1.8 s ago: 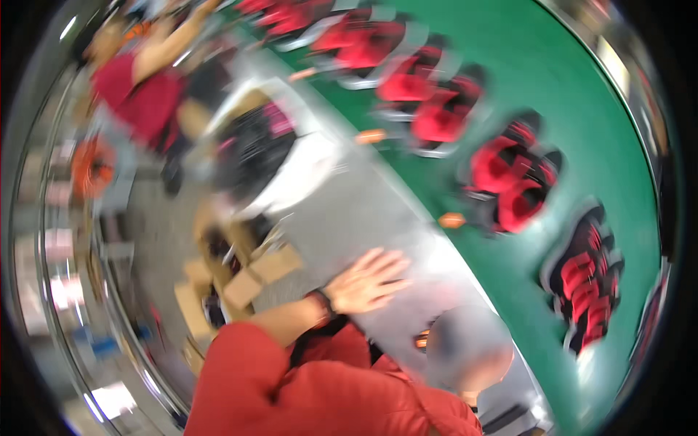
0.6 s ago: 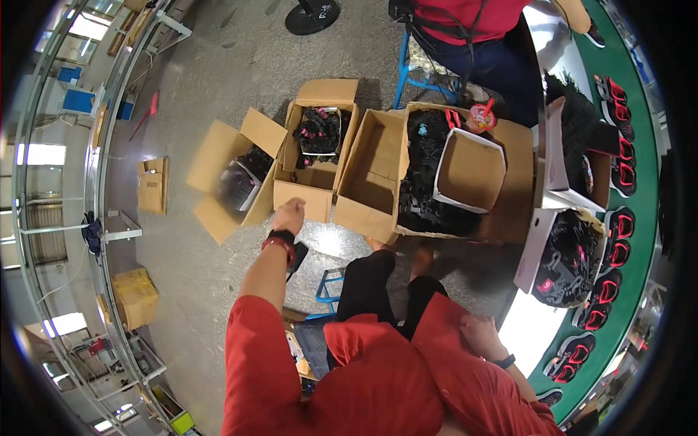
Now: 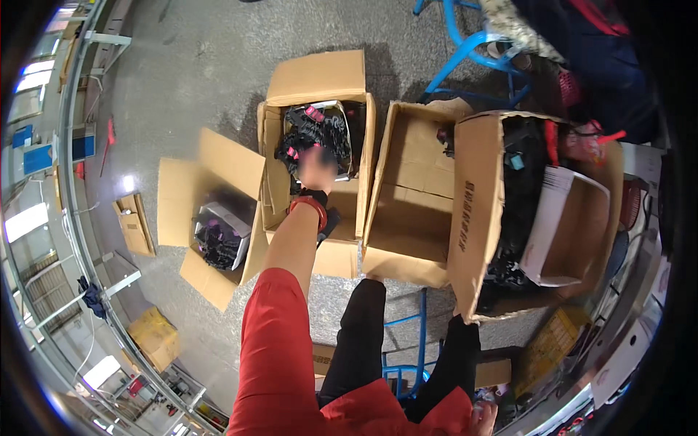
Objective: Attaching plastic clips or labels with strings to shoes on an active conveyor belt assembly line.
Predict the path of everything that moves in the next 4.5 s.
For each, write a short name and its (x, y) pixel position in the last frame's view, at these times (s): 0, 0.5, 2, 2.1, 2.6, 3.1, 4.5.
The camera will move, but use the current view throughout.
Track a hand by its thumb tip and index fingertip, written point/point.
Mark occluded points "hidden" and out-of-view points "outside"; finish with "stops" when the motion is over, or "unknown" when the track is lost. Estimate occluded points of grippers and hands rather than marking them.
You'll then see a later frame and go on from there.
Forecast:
bunch of black hanger clips with pink labels: hidden hidden (507, 351) (517, 363) (546, 391) (547, 380) (511, 406)
left hand: (332, 167)/(316, 146) (339, 147)/(323, 126) (534, 402)/(541, 393) (537, 410)/(548, 399) (523, 435)/(532, 429) (588, 397)/(589, 392) (589, 395)/(590, 397)
right hand: (478, 409)/(482, 403) (455, 410)/(456, 406) (543, 404)/(544, 387) (547, 412)/(553, 392) (546, 420)/(545, 418) (559, 405)/(558, 402) (575, 408)/(577, 402)

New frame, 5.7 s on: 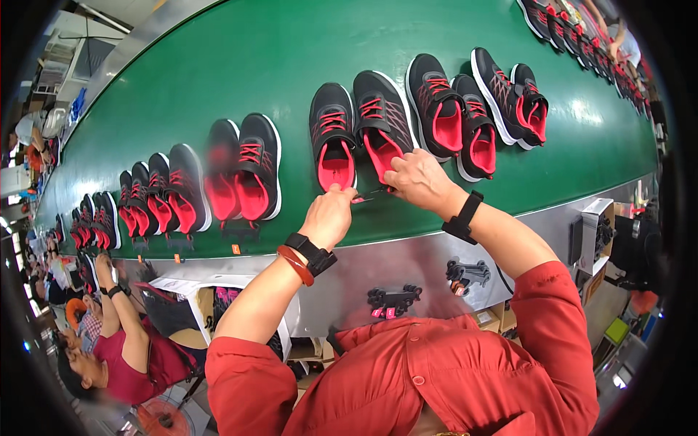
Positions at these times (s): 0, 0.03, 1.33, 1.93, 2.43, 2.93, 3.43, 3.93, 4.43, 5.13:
bunch of black hanger clips with pink labels: (393, 301) (393, 301) (393, 301) (393, 301) (393, 301) (393, 301) (393, 301) (393, 301) (393, 301) (405, 292)
black hanger clip with pink label: (369, 196) (369, 197) hidden (342, 219) stops
black hanger clip with pink label: hidden hidden (439, 227) (454, 181) (442, 193) (426, 189) (429, 190) (425, 191) (419, 208) (419, 208)
black and red sneaker: (385, 125) (385, 126) (379, 141) stops
black and red sneaker: (435, 107) (435, 107) (432, 109) (419, 112) (423, 113) (412, 124) (399, 129) (398, 131) (381, 131) (370, 138)
black and red sneaker: (474, 129) (474, 129) (474, 129) (474, 129) (474, 129) (470, 133) (448, 129) (452, 126) (427, 136) (427, 136)
left hand: (341, 204)/(350, 194) (341, 204)/(350, 194) (416, 154)/(422, 148) (414, 169)/(421, 161) (402, 163)/(413, 153) (386, 188)/(408, 168) (387, 194)/(400, 183) (387, 190)/(393, 184) (369, 202)/(389, 175) (389, 284)/(394, 274)
right hand: (395, 187)/(395, 181) (394, 187)/(395, 181) (436, 240)/(435, 237) (445, 192)/(441, 190) (424, 194)/(420, 202) (460, 183)/(459, 170) (440, 190)/(448, 175) (432, 184)/(433, 181) (416, 214)/(419, 205) (412, 282)/(415, 276)

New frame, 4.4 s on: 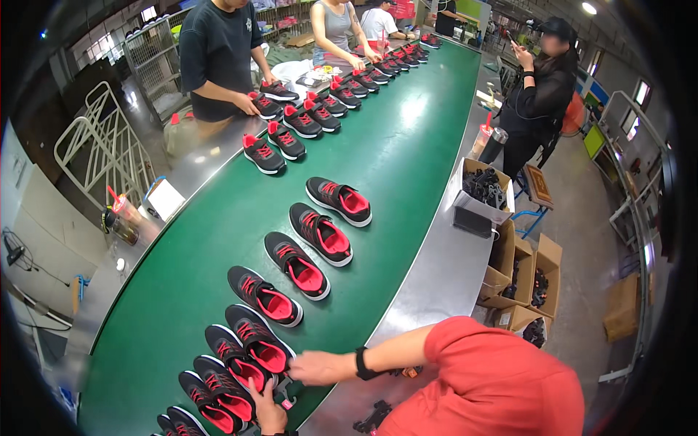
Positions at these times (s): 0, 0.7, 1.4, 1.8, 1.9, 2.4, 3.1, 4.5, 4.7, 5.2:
bunch of black hanger clips with pink labels: (374, 417) (369, 423) (364, 396) stops
black hanger clip with pink label: hidden hidden (308, 335) (315, 374) (331, 384) (304, 355) (306, 341) (310, 358) stops
black hanger clip with pink label: hidden hidden hidden hidden hidden hidden hidden hidden (365, 328) (353, 314)
black and red sneaker: (265, 295) (265, 295) (255, 306) (253, 307) (253, 307) (254, 308) (267, 318) (272, 330) stops
black and red sneaker: (297, 265) (297, 265) (297, 265) (297, 265) (297, 265) (297, 265) (288, 281) (293, 303) stops
black and red sneaker: (321, 233) (321, 233) (321, 233) (321, 233) (321, 233) (321, 233) (321, 233) (321, 233) (313, 258) (312, 255)
left hand: (272, 402)/(265, 379) (351, 430)/(348, 422) (279, 339)/(273, 325) (288, 341)/(287, 336) (286, 339)/(286, 335) (284, 341)/(283, 336) (299, 358)/(300, 341) (321, 318)/(322, 301) (324, 294)/(323, 277) (330, 300)/(331, 295)
right hand: (308, 384)/(304, 379) (369, 414)/(366, 409) (313, 332)/(313, 332) (321, 365)/(316, 367) (326, 372)/(320, 373) (310, 346)/(305, 346) (327, 313)/(316, 304) (397, 379)/(396, 372) (377, 320)/(375, 320) (363, 306)/(352, 306)

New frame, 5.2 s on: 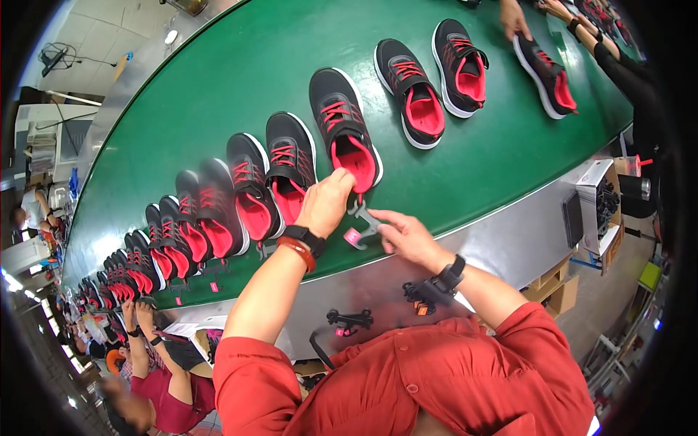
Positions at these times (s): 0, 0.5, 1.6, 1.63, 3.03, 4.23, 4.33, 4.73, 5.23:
bunch of black hanger clips with pink labels: (349, 322) (349, 322) (349, 322) (349, 322) (349, 322) (349, 322) (349, 322) (391, 303) (497, 224)
black hanger clip with pink label: (362, 225) (380, 196) (381, 214) (380, 219) (388, 214) (369, 237) stops
black and red sneaker: (345, 129) (350, 135) (346, 153) (346, 155) (347, 168) (330, 175) stops
black and red sneaker: (409, 94) (408, 92) (395, 129) (395, 128) (405, 143) (375, 164) stops
left hand: (347, 189)/(352, 183) (350, 207)/(370, 181) (361, 215)/(377, 202) (363, 217)/(380, 204) (364, 222)/(374, 213) (333, 234)/(353, 203) (331, 223)/(341, 196) (355, 234)/(371, 209) (416, 163)/(429, 135)
right hand: (380, 226)/(369, 211) (425, 151)/(421, 128) (408, 184)/(407, 180) (408, 184)/(407, 180) (420, 194)/(418, 190) (409, 253)/(410, 248) (404, 303)/(405, 290) (401, 296)/(402, 291) (504, 231)/(501, 223)

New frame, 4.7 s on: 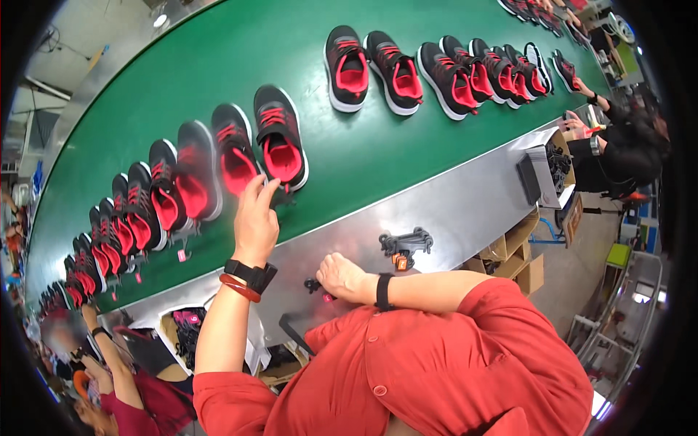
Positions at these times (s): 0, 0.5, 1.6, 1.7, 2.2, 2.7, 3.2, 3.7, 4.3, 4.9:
bunch of black hanger clips with pink labels: (321, 289) (452, 179) hidden hidden hidden hidden hidden hidden hidden hidden
black hanger clip with pink label: hidden hidden (367, 179) (367, 174) (360, 148) (364, 149) (373, 163) (386, 183) (355, 182) (321, 182)
black and red sneaker: (346, 69) (346, 69) (310, 108) (322, 101) (321, 109) (317, 114) (320, 124) (320, 129) (270, 140) (270, 140)
black and red sneaker: (394, 73) (394, 73) (394, 73) (394, 73) (374, 81) (363, 93) (378, 99) (354, 117) (287, 120) (287, 120)
left hand: (264, 209)/(276, 181) (325, 135)/(336, 105) (337, 156)/(344, 143) (339, 153)/(347, 132) (341, 160)/(352, 143) (344, 158)/(349, 151) (351, 168)/(358, 154) (368, 189)/(369, 172) (361, 182)/(376, 150) (408, 172)/(420, 147)
right hand: (330, 280)/(331, 275) (435, 203)/(430, 194) (381, 179)/(364, 164) (384, 170)/(364, 160) (398, 129)/(399, 114) (384, 138)/(387, 130) (384, 140)/(388, 139) (394, 155)/(390, 150) (457, 203)/(457, 190) (468, 197)/(469, 195)

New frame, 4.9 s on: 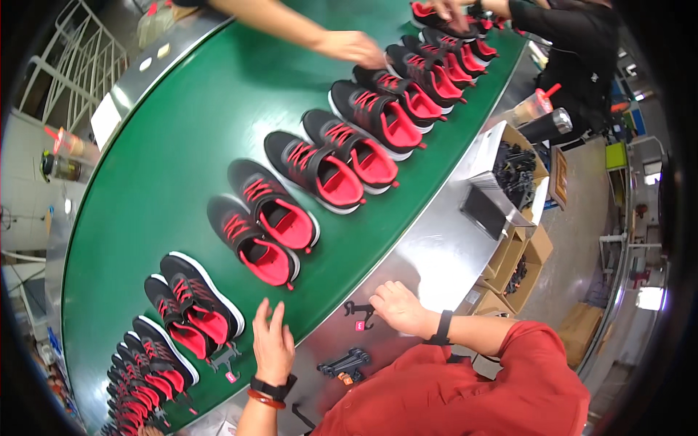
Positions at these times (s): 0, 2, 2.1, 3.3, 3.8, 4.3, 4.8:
black hanger clip with pink label: (359, 314) (435, 238) (436, 237) (285, 347) (273, 407) (260, 411) (260, 411)
black hanger clip with orange label: hidden hidden hidden hidden hidden (311, 291) (307, 314)
black and red sneaker: (252, 240) (252, 240) (252, 240) (252, 240) (252, 240) (229, 274) (231, 268)
left hand: (284, 330)/(280, 305) (419, 254)/(422, 232) (418, 248)/(420, 228) (297, 347)/(285, 342) (281, 411)/(263, 413) (272, 309)/(259, 291) (281, 302)/(278, 289)
right hand: (378, 309)/(378, 305) (452, 239)/(442, 232) (447, 236)/(439, 229) (406, 291)/(394, 283) (389, 318)/(378, 313) (324, 292)/(318, 286) (316, 309)/(316, 309)

